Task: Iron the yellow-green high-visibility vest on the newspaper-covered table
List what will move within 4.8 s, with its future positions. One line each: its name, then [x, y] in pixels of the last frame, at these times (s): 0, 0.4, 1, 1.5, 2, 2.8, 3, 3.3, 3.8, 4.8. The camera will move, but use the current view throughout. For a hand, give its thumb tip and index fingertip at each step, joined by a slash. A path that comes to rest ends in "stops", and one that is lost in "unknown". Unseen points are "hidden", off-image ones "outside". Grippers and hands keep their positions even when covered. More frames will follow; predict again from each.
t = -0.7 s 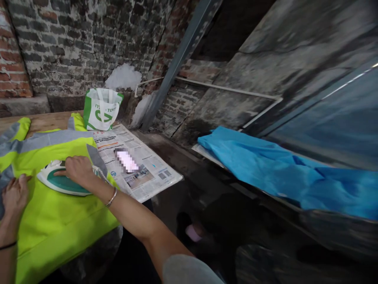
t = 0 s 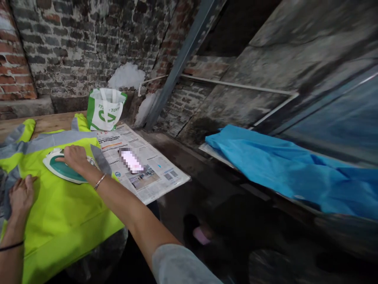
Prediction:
white and teal clothes iron: [69, 165] [73, 176] [69, 161] [75, 177] [71, 161] [73, 173] [72, 165] [71, 160] [73, 176] [71, 167]
right hand: [55, 158]/[66, 155] [58, 168]/[71, 165] [56, 153]/[65, 152] [59, 170]/[73, 166] [58, 152]/[67, 151] [60, 166]/[72, 163] [59, 157]/[69, 156] [57, 151]/[67, 150] [59, 167]/[71, 164] [57, 160]/[68, 158]

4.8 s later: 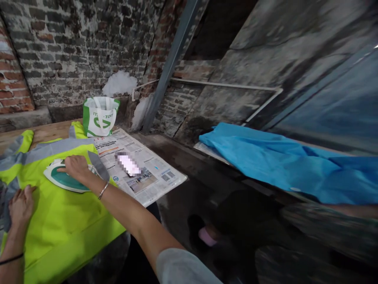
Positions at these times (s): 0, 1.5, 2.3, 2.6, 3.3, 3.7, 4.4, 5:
white and teal clothes iron: [70, 175] [72, 183] [69, 170] [72, 182] [69, 170] [69, 174] stops
right hand: [56, 169]/[67, 166] [58, 177]/[71, 172] [56, 164]/[66, 161] [58, 176]/[70, 171] [58, 163]/[68, 163] [57, 167]/[67, 165] stops

